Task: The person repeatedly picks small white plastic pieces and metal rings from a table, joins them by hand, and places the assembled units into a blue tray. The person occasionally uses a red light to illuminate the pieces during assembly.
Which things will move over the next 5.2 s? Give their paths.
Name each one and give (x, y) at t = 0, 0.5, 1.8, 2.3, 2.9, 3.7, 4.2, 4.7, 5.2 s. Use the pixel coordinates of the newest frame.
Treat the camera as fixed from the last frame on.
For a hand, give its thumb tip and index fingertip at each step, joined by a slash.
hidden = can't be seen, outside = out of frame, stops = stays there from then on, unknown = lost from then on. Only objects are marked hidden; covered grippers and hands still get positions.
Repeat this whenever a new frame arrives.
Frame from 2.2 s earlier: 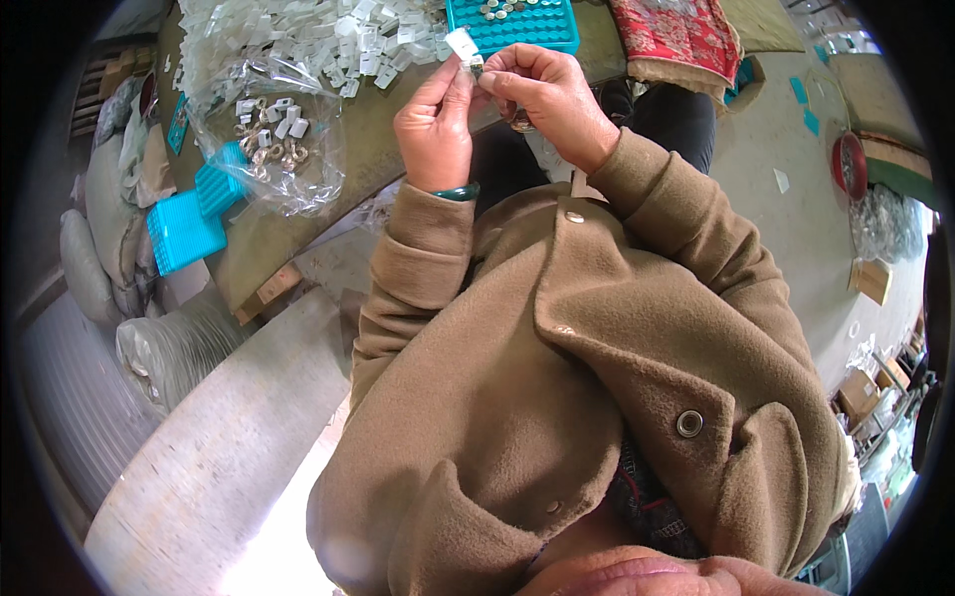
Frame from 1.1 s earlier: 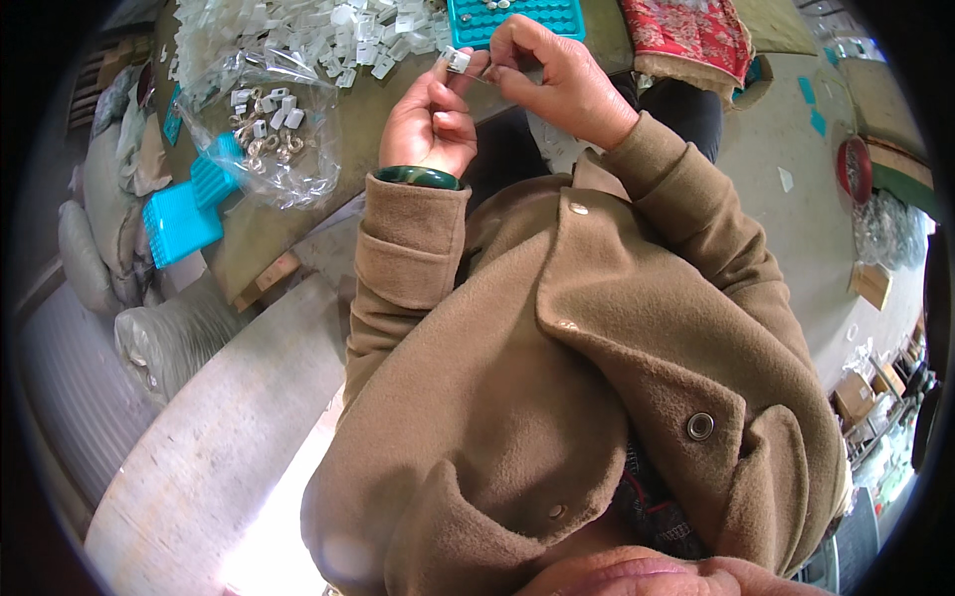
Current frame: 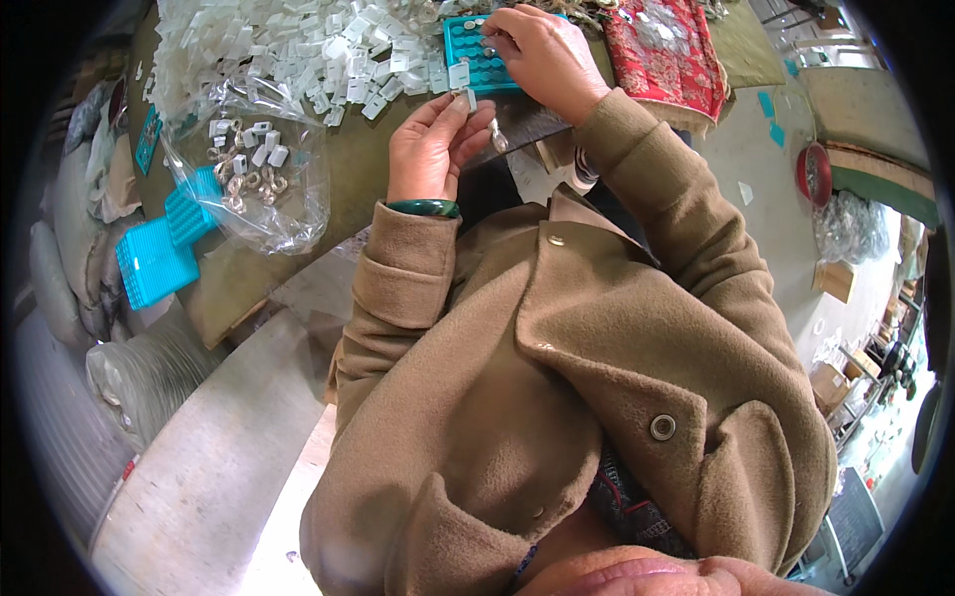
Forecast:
white plastic battery case: (464, 85) (453, 84) (449, 89) (475, 88) (499, 96) (543, 127) (536, 115) (574, 122) (602, 116)
coiled LED wire bundle: (498, 137) (493, 135) (491, 137) hidden hidden hidden (549, 163) (569, 164) (588, 166)
small stack of button batteries: hidden hidden hidden (482, 100) (493, 111) (540, 140) hidden hidden hidden
left hand: (458, 101)/(467, 96) (452, 105)/(458, 93) (444, 103)/(457, 99) (472, 111)/(479, 98) (500, 120)/(495, 100) (515, 131)/(534, 125) (508, 106)/(532, 116) (569, 127)/(577, 119) (600, 114)/(611, 118)
right hand: (503, 40)/(504, 42) (495, 53)/(499, 47) (488, 61)/(482, 52) (491, 93)/(482, 75) (513, 109)/(512, 89) (549, 105)/(521, 115) (539, 140)/(525, 103) (618, 114)/(611, 92) (636, 64)/(638, 57)

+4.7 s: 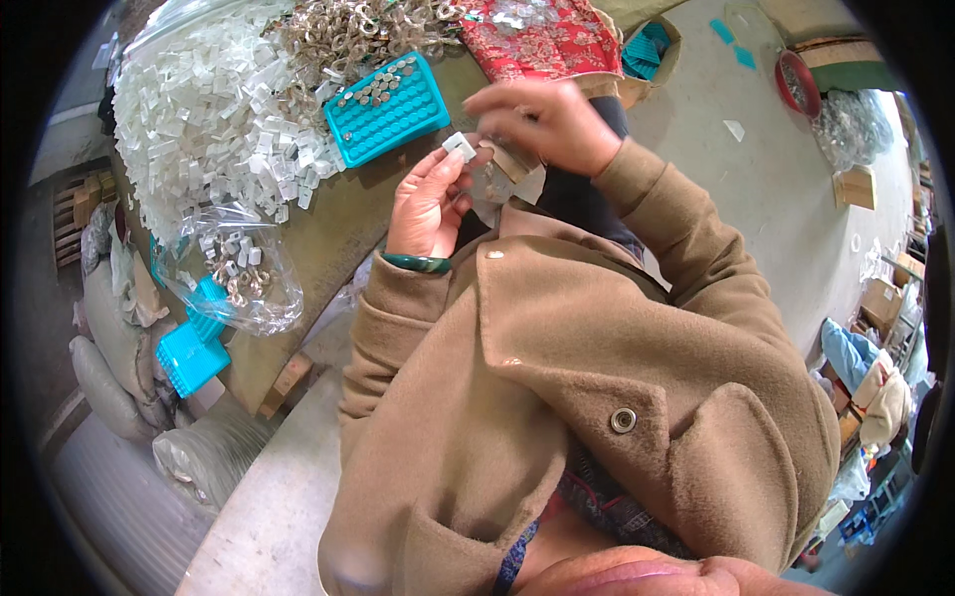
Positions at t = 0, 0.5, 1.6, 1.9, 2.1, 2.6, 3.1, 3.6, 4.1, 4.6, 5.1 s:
white plastic battery case: (460, 148) (483, 130) (435, 141) (426, 147) (422, 156) (400, 179) (334, 211) (330, 208) (318, 190) (273, 208) hidden
coiled LED wire bundle: (470, 188) (487, 183) (451, 210) (453, 213) (448, 213) (421, 233) (372, 222) (368, 221) (350, 208) (315, 218) (317, 222)
left hand: (454, 155)/(465, 142) (478, 130)/(495, 127) (412, 145)/(441, 136) (400, 150)/(430, 141) (406, 157)/(429, 152) (385, 177)/(402, 179) (315, 197)/(326, 191) (311, 189)/(324, 179) (323, 166)/(329, 155) (272, 181)/(262, 161) (288, 182)/(291, 176)
right hand: (491, 123)/(478, 104) (516, 56)/(518, 47) (473, 96)/(456, 94) (438, 137)/(429, 134) (426, 149)/(420, 147) (408, 170)/(401, 167) (321, 130)/(328, 125) (313, 154)/(314, 147) (294, 84)/(303, 77) (267, 142)/(265, 132) (283, 164)/(279, 159)

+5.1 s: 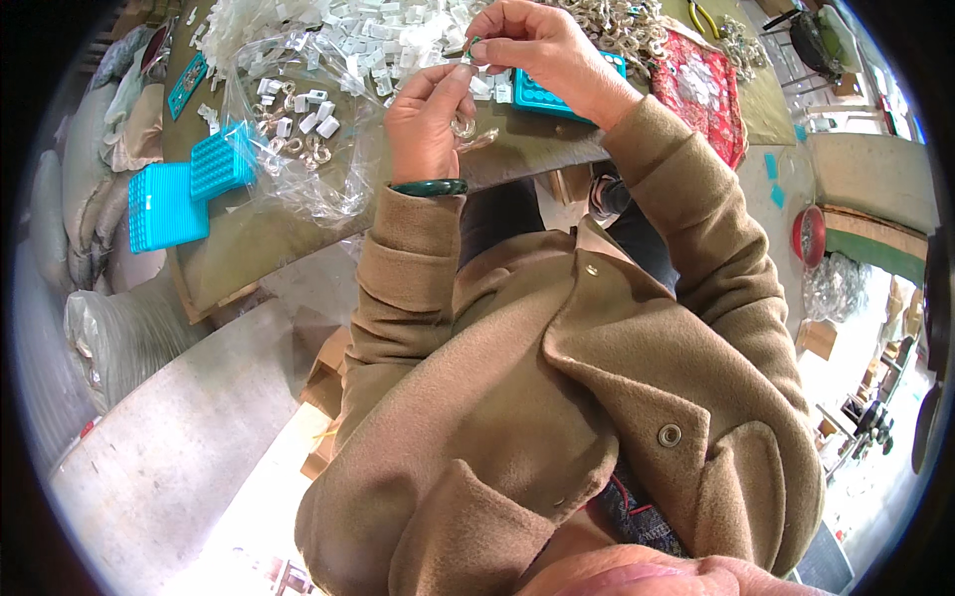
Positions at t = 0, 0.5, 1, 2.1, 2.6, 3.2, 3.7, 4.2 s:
white plastic battery case: hidden hidden hidden (488, 140) (491, 142) (491, 154) stops
coiled LED wire bundle: (461, 128) (520, 173) hidden (515, 194) (510, 192) (510, 192) (511, 191) (536, 192)
white plastic battery case: hidden hidden hidden (511, 115) (527, 104) (541, 100) (502, 109) (501, 105)
coiled LED wire bundle: (477, 142) (507, 146) (535, 151) (562, 175) (568, 177) (553, 176) (569, 162) (566, 161)
left hand: (467, 71)/(467, 69) (522, 119)/(522, 116) (495, 117)/(491, 98) (521, 129)/(523, 111) (528, 127)/(526, 107) (533, 126)/(528, 102) (500, 115)/(508, 110) (492, 108)/(503, 104)
right hand: (483, 52)/(477, 45) (531, 110)/(529, 108) (566, 114)/(566, 112) (551, 123)/(548, 127) (561, 123)/(554, 131) (543, 130)/(540, 130) (552, 123)/(548, 113) (556, 118)/(563, 116)

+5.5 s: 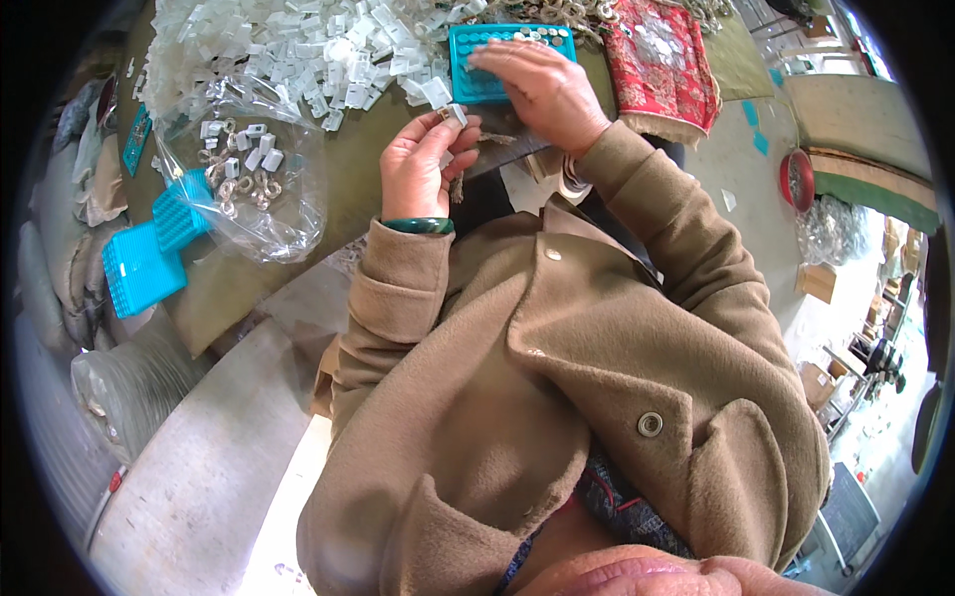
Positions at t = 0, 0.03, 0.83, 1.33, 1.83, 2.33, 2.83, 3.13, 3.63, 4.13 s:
white plastic battery case: (446, 158) (446, 159) (460, 168) (455, 159) (453, 156) (452, 158) (452, 160) (452, 160) (469, 165) (473, 167)
coiled LED wire bundle: (457, 188) (457, 189) (469, 198) (469, 191) (463, 188) (463, 195) (466, 190) (468, 191) (485, 195) (489, 199)
white plastic battery case: (445, 103) (445, 103) (462, 109) (457, 101) (461, 91) (469, 101) (457, 102) (457, 100) (480, 97) (491, 102)
coiled LED wire bundle: (497, 139) (497, 138) (510, 147) (508, 140) (504, 143) (503, 145) (502, 146) (501, 147) (517, 152) hidden
left hand: (451, 122)/(456, 109) (452, 122)/(456, 109) (465, 131)/(471, 119) (460, 124)/(469, 111) (464, 113)/(465, 101) (473, 126)/(470, 110) (454, 114)/(462, 113) (453, 114)/(461, 112) (484, 122)/(485, 112) (488, 127)/(488, 111)
right hand: (506, 68)/(480, 48) (509, 64)/(483, 46) (514, 54)/(522, 57) (496, 55)/(491, 44) (493, 102)/(492, 87) (490, 122)/(484, 114) (503, 70)/(502, 62) (504, 80)/(507, 69) (502, 105)/(496, 90) (508, 126)/(502, 109)

